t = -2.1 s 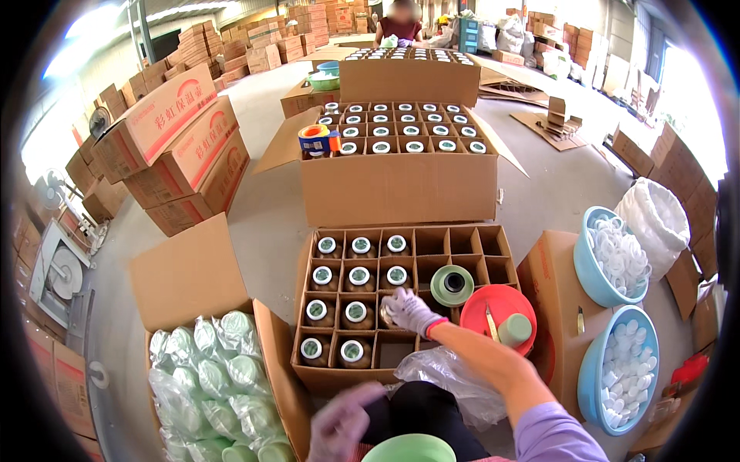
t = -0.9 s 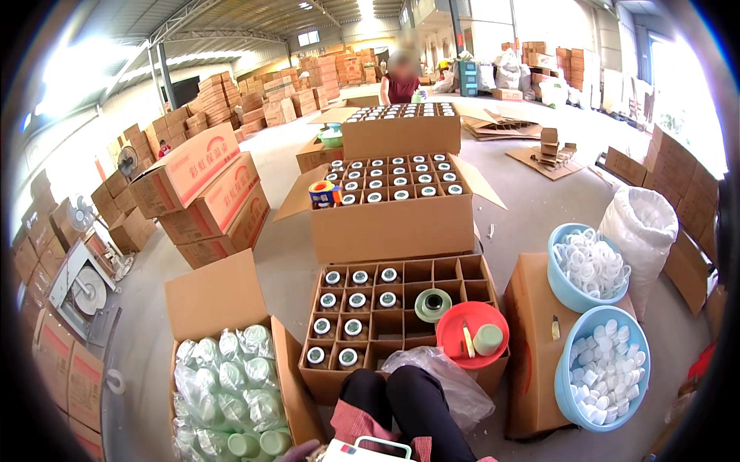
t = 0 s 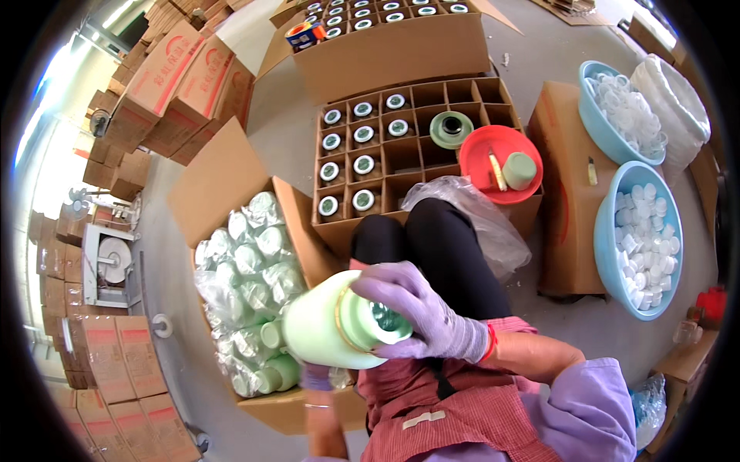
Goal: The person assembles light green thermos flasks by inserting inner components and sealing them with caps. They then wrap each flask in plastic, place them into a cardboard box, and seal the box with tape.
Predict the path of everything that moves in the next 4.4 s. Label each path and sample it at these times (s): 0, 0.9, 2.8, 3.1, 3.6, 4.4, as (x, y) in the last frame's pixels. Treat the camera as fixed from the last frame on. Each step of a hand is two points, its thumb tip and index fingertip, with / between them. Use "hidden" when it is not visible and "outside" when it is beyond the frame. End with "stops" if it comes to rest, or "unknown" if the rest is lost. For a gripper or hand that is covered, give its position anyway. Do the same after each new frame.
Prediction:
light green thermos flask body: (340, 321) (402, 282) (469, 366) (465, 378) (468, 332) (444, 276)
silver glass flask liner: (387, 315) (404, 292) hidden hidden hidden hidden
round green flask base with black center: (451, 128) (409, 123) (452, 393) (450, 406) (475, 356) (507, 266)
left hand: (339, 307)/(339, 275) (374, 228)/(365, 209) (455, 312)/(466, 306) (458, 339)/(469, 323) (422, 304)/(430, 298) (402, 270)/(408, 251)
right hand: (378, 355)/(370, 283) (427, 145)/(411, 121) (464, 391)/(426, 359) (456, 400)/(421, 370) (499, 301)/(466, 279) (490, 220)/(465, 202)

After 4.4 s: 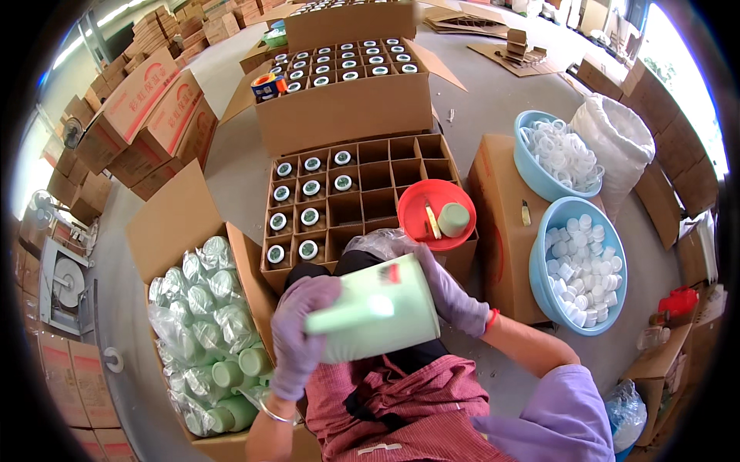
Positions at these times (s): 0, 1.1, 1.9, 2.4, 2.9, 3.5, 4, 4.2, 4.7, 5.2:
light green thermos flask body: (372, 310) (289, 321) (292, 317) (305, 322) (320, 359) (266, 316) (289, 300) (292, 304) (284, 267) (281, 265)
round green flask base with black center: (425, 296) (306, 290) (319, 300) (347, 305) (330, 310) hidden hidden hidden hidden hidden
red T-handle tool: hidden (433, 237) (365, 278) (354, 280) (415, 226) (421, 222) (431, 216) (431, 216) hidden hidden
white flask stopper: hidden hidden hidden hidden hidden hidden (374, 293) (381, 294) (354, 257) hidden
light green cup cap: (453, 219) (453, 219) (453, 219) (453, 219) (453, 219) (453, 219) (453, 219) (453, 219) (453, 219) (363, 242)
left hand: (333, 303)/(338, 288) (241, 321)/(234, 303) (270, 293)/(272, 287) (253, 300)/(258, 298) (272, 337)/(264, 310) (276, 345)/(283, 333) (292, 347)/(295, 330) (306, 349)/(308, 335) (286, 309)/(288, 293) (283, 306)/(285, 287)
right hand: (411, 260)/(392, 247) (430, 238)/(430, 231) (361, 286)/(351, 282) (347, 301)/(354, 290) (413, 230)/(420, 227) (568, 268)/(568, 259) (372, 317)/(370, 272) (345, 313)/(356, 251) (407, 217)/(415, 185) (382, 283)/(362, 231)

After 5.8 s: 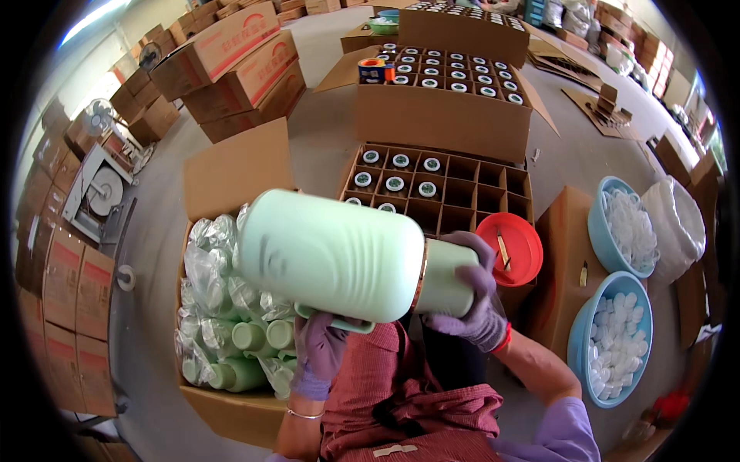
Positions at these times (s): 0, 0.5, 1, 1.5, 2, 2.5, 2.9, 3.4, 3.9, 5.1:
light green thermos flask body: (333, 256) (445, 304) (414, 376) (413, 378) (413, 378) (413, 378) (413, 378) (406, 384) (243, 379) (252, 375)
light green cup cap: (446, 278) (429, 298) (414, 315) (414, 317) (414, 317) (414, 317) (414, 317) (403, 332) (186, 381) (237, 383)
clear plastic bag: hidden (182, 336) (182, 336) (165, 321) (306, 205) (373, 239) (406, 323) (398, 367) (226, 383) (244, 379)
light green thermos flask body: (245, 373) (245, 373) (245, 373) (245, 373) (245, 373) (245, 373) (245, 373) (245, 373) hidden (205, 372)
light green cup cap: (221, 375) (221, 375) (221, 375) (221, 375) (221, 375) (221, 375) (221, 375) (221, 375) hidden (181, 367)
left hand: (326, 305)/(333, 295) (394, 327)/(393, 275) (228, 355)/(205, 353) (188, 329)/(192, 323) (269, 164)/(269, 144) (341, 277)/(343, 266) (358, 388)/(364, 365) (362, 389)/(359, 365) (226, 405)/(225, 395) (197, 375)/(170, 351)
right hand: (419, 322)/(459, 260) (498, 201)/(454, 218) (439, 298)/(414, 286) (408, 268)/(400, 251) (370, 221)/(368, 200) (446, 241)/(449, 224) (461, 397)/(460, 390) (464, 429)/(458, 425) (300, 368)/(286, 356) (327, 372)/(315, 356)

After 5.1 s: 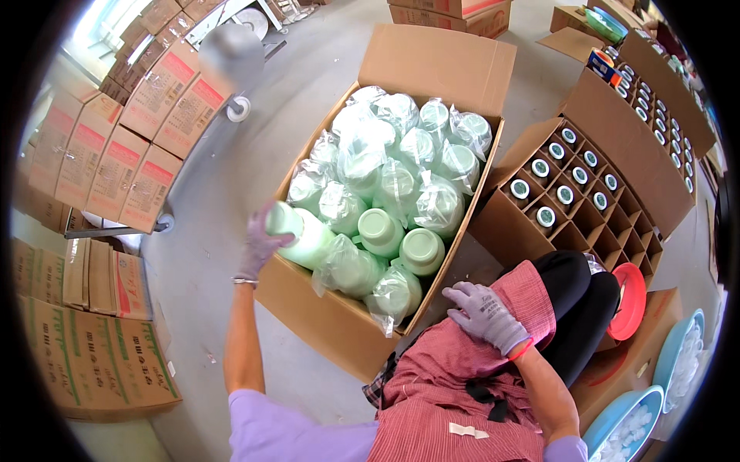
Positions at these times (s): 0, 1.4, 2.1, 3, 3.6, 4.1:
light green thermos flask body: (306, 239) (543, 362) (567, 347) (551, 240) (545, 241) (560, 245)
light green cup cap: (281, 221) (636, 301) (634, 313) stops
small knife with cream handle: (620, 300) (620, 300) (623, 295) (573, 324) (553, 378) (541, 379)
left hand: (294, 238)/(276, 198) (579, 336)/(576, 299) (596, 341)/(595, 279) (563, 317)/(591, 299) (556, 312)/(580, 298) (570, 323)/(583, 298)
right hand: (452, 313)/(450, 291) (630, 296)/(640, 303) (631, 284)/(634, 285) (569, 347)/(573, 334) (562, 344)/(541, 355) (554, 337)/(552, 339)

